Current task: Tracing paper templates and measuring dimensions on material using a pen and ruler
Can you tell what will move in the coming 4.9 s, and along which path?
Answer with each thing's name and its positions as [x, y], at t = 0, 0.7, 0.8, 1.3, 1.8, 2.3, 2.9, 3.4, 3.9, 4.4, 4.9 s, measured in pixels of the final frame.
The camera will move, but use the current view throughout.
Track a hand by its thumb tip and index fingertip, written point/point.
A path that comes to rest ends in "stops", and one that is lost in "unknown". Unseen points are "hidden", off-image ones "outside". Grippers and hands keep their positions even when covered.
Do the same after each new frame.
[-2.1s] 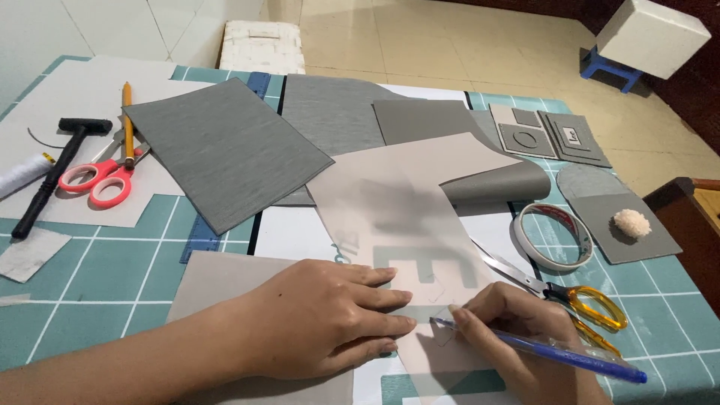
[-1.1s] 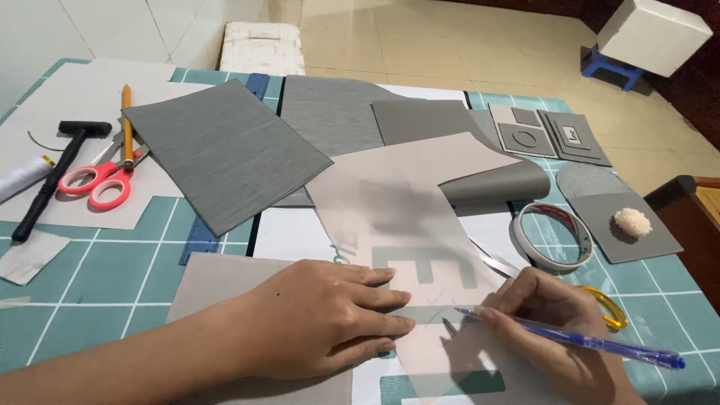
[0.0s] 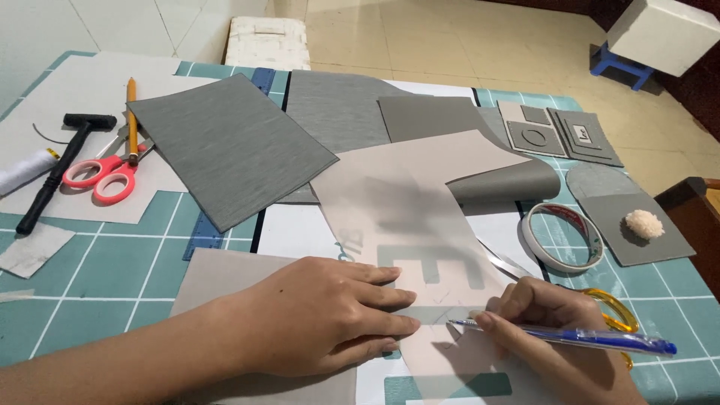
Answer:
blue ballpoint pen: [562, 336] [559, 330] [562, 329] [557, 328] [573, 331] [562, 336] [562, 337] [577, 328] [566, 333] [563, 339] [548, 336]
right hand: [476, 322]/[496, 332] [475, 316]/[487, 325] [479, 310]/[490, 328] [473, 316]/[481, 324] [485, 309]/[495, 320] [475, 325]/[490, 336] [476, 321]/[490, 336] [486, 301]/[509, 325] [476, 319]/[499, 334] [475, 329]/[493, 339] [469, 332]/[486, 340]

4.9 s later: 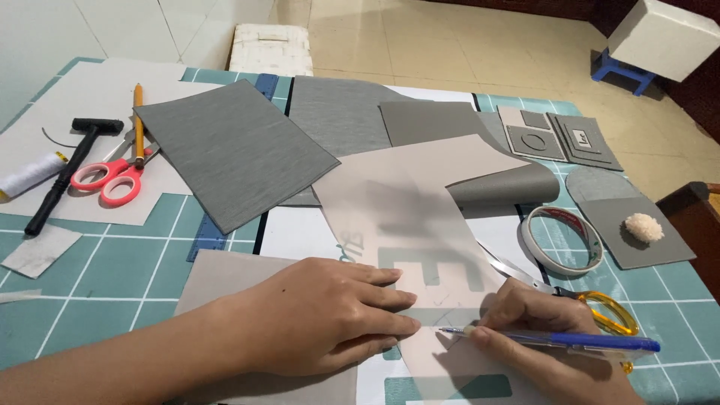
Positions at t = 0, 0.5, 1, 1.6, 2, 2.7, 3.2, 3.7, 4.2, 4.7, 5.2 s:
blue ballpoint pen: [548, 339] [548, 337] [549, 334] [552, 332] [553, 333] [551, 335] [546, 337] [550, 338] [562, 333] [553, 331] [567, 329]
right hand: [469, 335]/[486, 343] [467, 334]/[485, 344] [468, 332]/[491, 342] [471, 329]/[491, 340] [470, 330]/[491, 339] [473, 329]/[482, 336] [465, 334]/[478, 341] [467, 340]/[488, 346] [475, 328]/[505, 345] [471, 323]/[489, 337] [481, 324]/[508, 341]

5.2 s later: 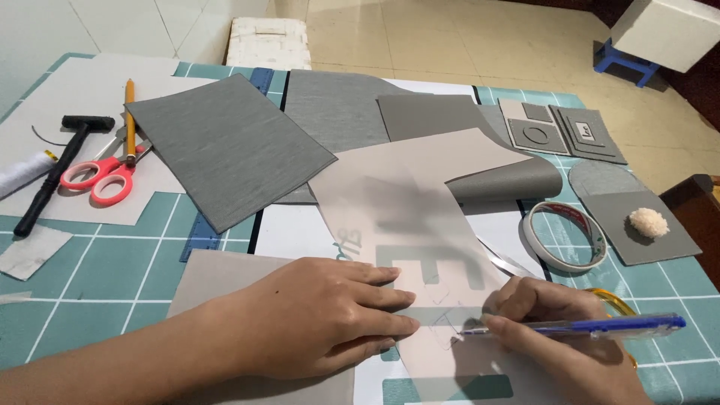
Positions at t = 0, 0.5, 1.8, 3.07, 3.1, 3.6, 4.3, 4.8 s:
blue ballpoint pen: [570, 327] [553, 332] [563, 325] [574, 325] [578, 324] [568, 326] stops
right hand: [482, 322]/[509, 339] [469, 327]/[490, 339] [474, 317]/[501, 338] [484, 315]/[499, 336] [490, 312]/[504, 335] [483, 311]/[497, 327] [479, 311]/[490, 332] [477, 314]/[484, 329]

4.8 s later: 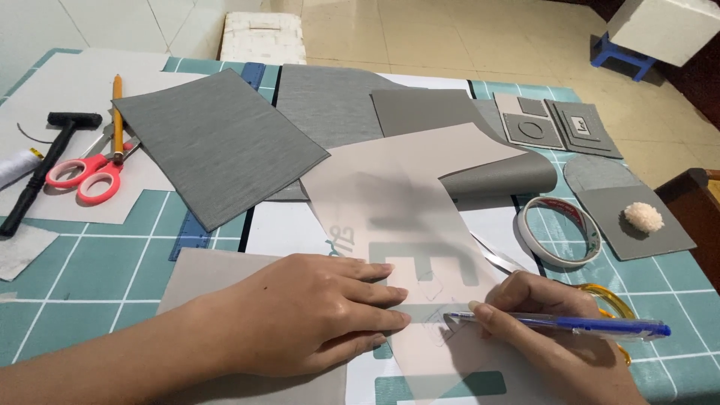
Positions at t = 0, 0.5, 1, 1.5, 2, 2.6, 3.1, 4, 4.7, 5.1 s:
blue ballpoint pen: [558, 323] [555, 322] [552, 320] [565, 321] [571, 315] [576, 317] [559, 322] [563, 323] [566, 318] [569, 318]
right hand: [470, 310]/[477, 325] [469, 311]/[478, 330] [467, 309]/[472, 322] [478, 311]/[504, 337] [483, 292]/[493, 315] [487, 300]/[509, 328] [472, 302]/[480, 329] [477, 304]/[486, 333] [481, 294]/[489, 322] [483, 295]/[499, 326]

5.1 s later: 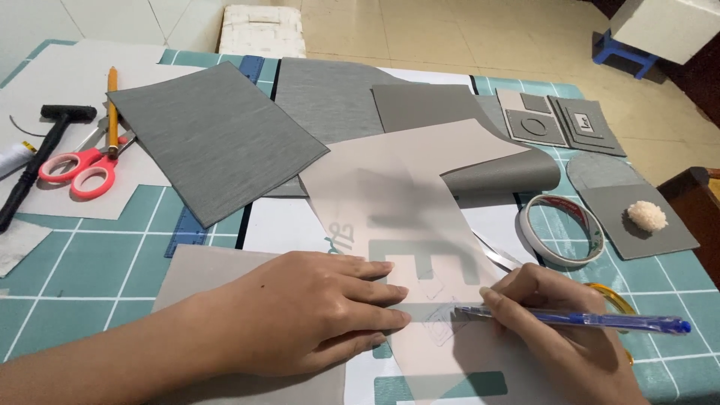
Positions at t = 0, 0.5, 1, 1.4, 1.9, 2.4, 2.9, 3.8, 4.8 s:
blue ballpoint pen: [573, 318] [571, 322] [578, 319] [567, 320] [569, 320] [568, 322] [576, 317] [571, 319] [559, 329]
right hand: [485, 294]/[501, 326] [480, 304]/[500, 330] [488, 303]/[510, 330] [481, 299]/[493, 332] [483, 300]/[494, 328] [479, 307]/[490, 333] [488, 292]/[503, 325] [482, 291]/[492, 326] [470, 310]/[480, 338]

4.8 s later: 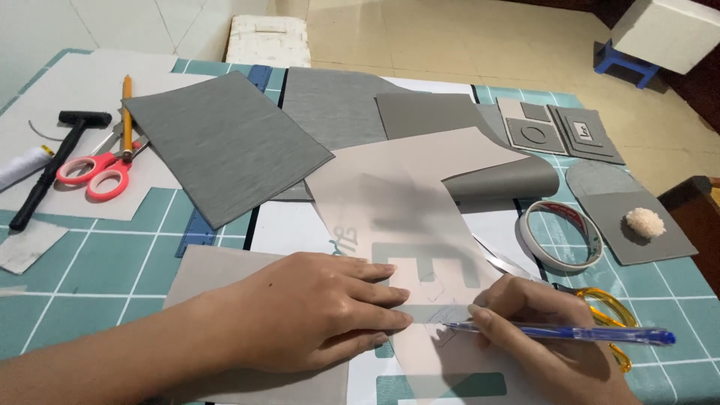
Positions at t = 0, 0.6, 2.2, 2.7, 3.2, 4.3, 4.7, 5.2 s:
blue ballpoint pen: [558, 332] [583, 272] [496, 179] [501, 172] [542, 166] [491, 196] [501, 209] [469, 246]
notched translucent tracing paper: [402, 225] [402, 219] [426, 182] [421, 185] [415, 186] [415, 186] [417, 192] [369, 214]
creased square beige paper: [254, 325] [254, 325] [254, 325] [254, 325] [254, 325] [238, 305] [235, 238] [204, 241]
left hand: [378, 339]/[405, 328] [378, 317]/[398, 305] unknown
right hand: [471, 313]/[481, 340] [504, 217]/[480, 226] [464, 152]/[489, 170] [464, 152]/[490, 166] [505, 120]/[491, 157] [485, 178]/[473, 160] [473, 179]/[490, 191] [411, 230]/[452, 229]

